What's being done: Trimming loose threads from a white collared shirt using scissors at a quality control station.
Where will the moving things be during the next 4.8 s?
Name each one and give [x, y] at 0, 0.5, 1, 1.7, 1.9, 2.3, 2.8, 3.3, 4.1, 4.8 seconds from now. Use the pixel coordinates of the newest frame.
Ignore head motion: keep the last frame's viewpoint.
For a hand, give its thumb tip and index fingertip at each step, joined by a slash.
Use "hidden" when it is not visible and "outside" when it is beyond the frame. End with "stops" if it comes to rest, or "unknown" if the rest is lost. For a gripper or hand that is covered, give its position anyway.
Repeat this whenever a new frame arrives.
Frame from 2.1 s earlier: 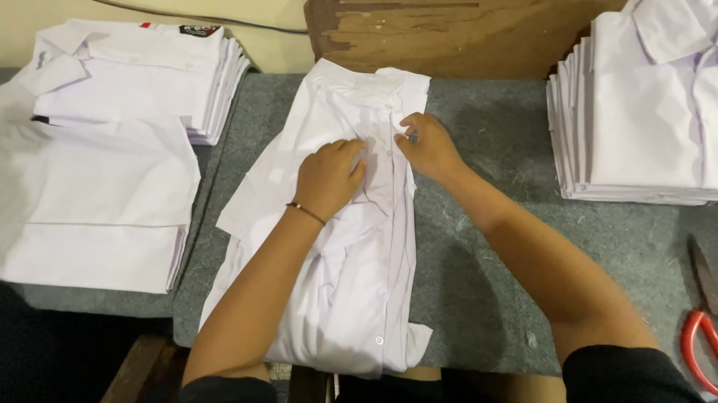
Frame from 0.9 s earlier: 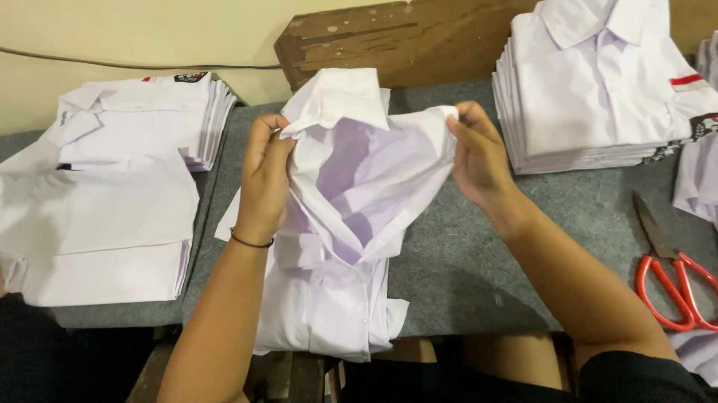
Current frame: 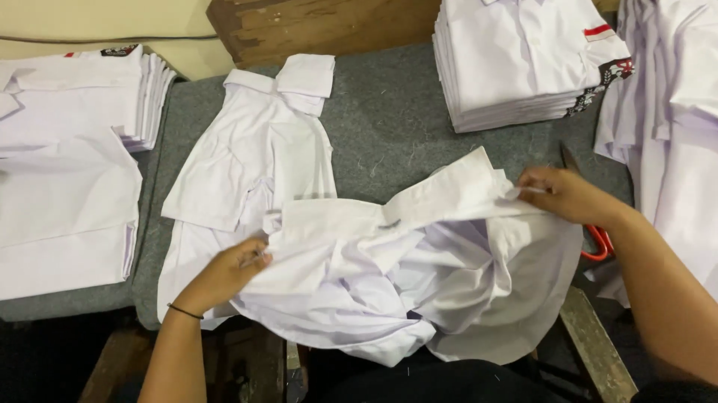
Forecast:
white collared shirt: [409, 263] [404, 264] [400, 255] [394, 245] [401, 244] [395, 247] [397, 246] [409, 247] [420, 246] [398, 239]
left hand: [270, 257]/[274, 252] [293, 225]/[298, 216] [288, 228]/[279, 238] [369, 245]/[371, 222] [386, 261]/[380, 250] [384, 269]/[377, 258] [383, 270]/[373, 263] [397, 263]/[383, 249] [467, 180]/[463, 168] [440, 185]/[443, 198]
right hand: [520, 195]/[518, 196] [487, 191]/[491, 180] [478, 190]/[484, 190] [472, 175]/[473, 165] [403, 242]/[397, 228] [392, 252]/[397, 253] [514, 163]/[515, 171] [520, 186]/[513, 184] [484, 196]/[485, 185] [465, 191]/[468, 193]

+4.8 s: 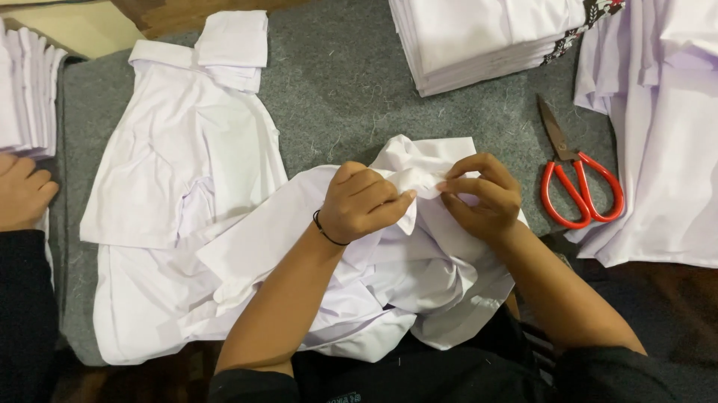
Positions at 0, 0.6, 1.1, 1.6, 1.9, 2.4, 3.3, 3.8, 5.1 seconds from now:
white collared shirt: [365, 252] [370, 246] [360, 246] [360, 252] [353, 254] [349, 248] stops
left hand: [407, 184]/[412, 198] [395, 176]/[399, 195] [450, 231]/[424, 230] [403, 199]/[403, 207] [398, 197]/[398, 206] [396, 196]/[396, 202] [391, 198]/[393, 206] [388, 196]/[394, 200] [392, 206]/[398, 204]
right hand: [438, 182]/[441, 185] [431, 189]/[437, 194] [447, 181]/[459, 204] [423, 204]/[434, 226] [414, 206]/[426, 224] [407, 205]/[421, 225] [404, 204]/[418, 224] [406, 202]/[420, 221] [572, 186]/[574, 177]

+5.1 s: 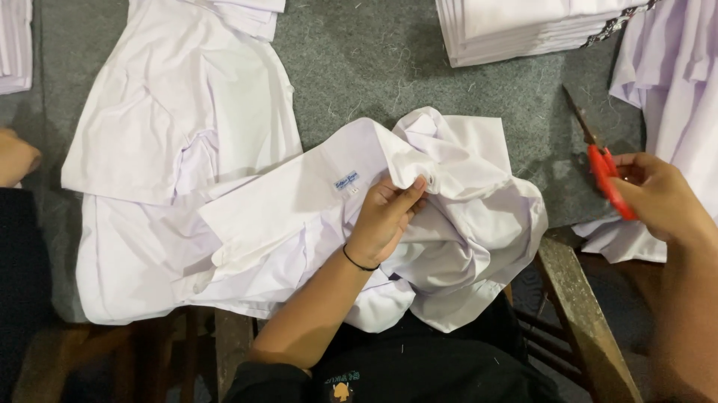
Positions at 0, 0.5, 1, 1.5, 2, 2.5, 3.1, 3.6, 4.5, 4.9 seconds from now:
red-handled scissors: [598, 154] [541, 244] [540, 243] [541, 245] [512, 242] [503, 243] [528, 224] [510, 246] [524, 241] [523, 242]
left hand: [421, 181]/[427, 180] [426, 188]/[433, 173] [429, 191]/[437, 185] [431, 193]/[434, 188] [422, 187]/[426, 176] [422, 187]/[426, 171] [437, 202]/[445, 199] [430, 198]/[427, 205] [428, 197]/[440, 199] [430, 202]/[423, 215]
right hand: [601, 178]/[603, 170] [618, 286]/[529, 260] [609, 275]/[525, 252] [609, 274]/[531, 247] [581, 263]/[520, 271] [565, 272]/[496, 266] [587, 272]/[512, 237] [504, 299]/[525, 238] [524, 269]/[546, 232] [520, 269]/[544, 232]

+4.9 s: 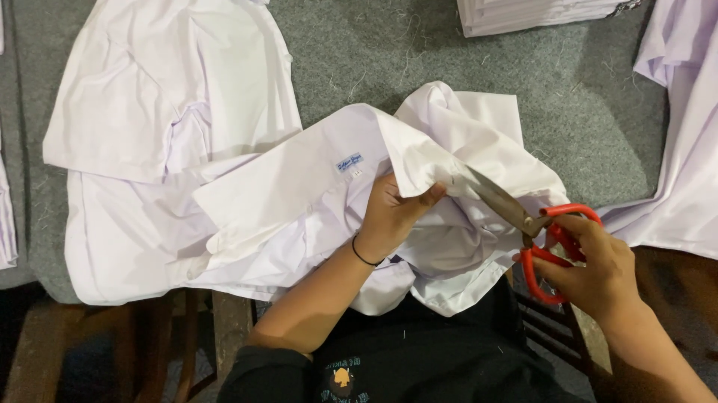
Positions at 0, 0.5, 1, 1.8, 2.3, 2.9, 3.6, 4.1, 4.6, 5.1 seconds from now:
white collared shirt: [374, 201] [376, 208] [386, 217] [377, 211] [390, 219] stops
red-handled scissors: [534, 228] [548, 168] [542, 156] [539, 158] [580, 205] [566, 203] [569, 203] [566, 202] [577, 205] [573, 206]
left hand: [442, 186]/[434, 200] [467, 187]/[463, 173] [496, 178]/[484, 177] [448, 161]/[455, 160] [481, 174]/[481, 174] [478, 184]/[476, 193] [468, 181]/[473, 187] [474, 181]/[474, 187] stops
right hand: [530, 257]/[558, 219] [486, 199]/[534, 166] [498, 173]/[546, 150] [500, 177]/[544, 152] [545, 232]/[608, 189] [537, 222]/[588, 189] [538, 210]/[596, 201] [534, 215]/[598, 209] [548, 225]/[601, 194] [544, 227]/[598, 197]

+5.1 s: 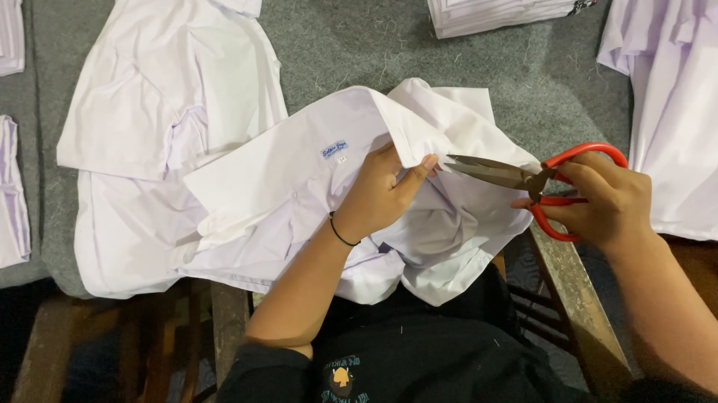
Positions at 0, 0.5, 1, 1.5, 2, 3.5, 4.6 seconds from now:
left hand: [432, 159]/[435, 166] [433, 159]/[435, 162] [428, 155]/[435, 164] [430, 159]/[435, 162] [426, 163]/[427, 174] [430, 167]/[426, 177] [425, 169]/[423, 185]
right hand: [513, 205]/[559, 173] [509, 197]/[560, 178] [511, 197]/[556, 171] [509, 203]/[560, 167] [504, 196]/[546, 168] [508, 200]/[547, 161] [497, 202]/[545, 175]

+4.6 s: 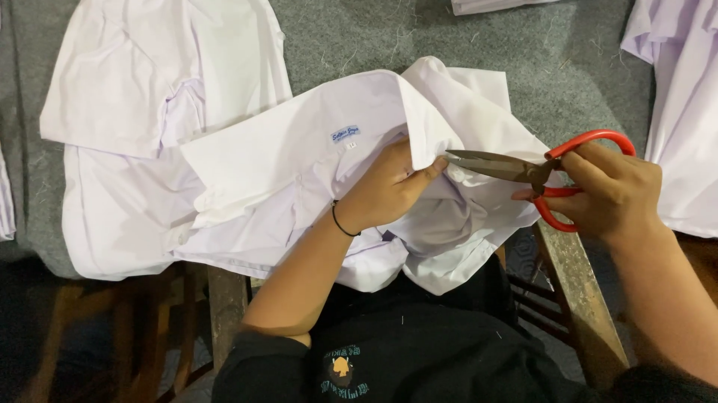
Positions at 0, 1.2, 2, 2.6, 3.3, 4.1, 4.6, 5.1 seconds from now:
red-handled scissors: [541, 175] [520, 186] [525, 192] [529, 203] [536, 210] stops
left hand: [444, 157]/[439, 174] [424, 142]/[432, 132] [438, 155]/[431, 128] [458, 153]/[451, 127] [470, 151]/[467, 160] [468, 153]/[460, 133] stops
right hand: [511, 194]/[564, 167] [498, 210]/[532, 182] [499, 210]/[543, 177] [519, 216]/[566, 204] [519, 229]/[576, 210] [528, 230]/[569, 216] stops

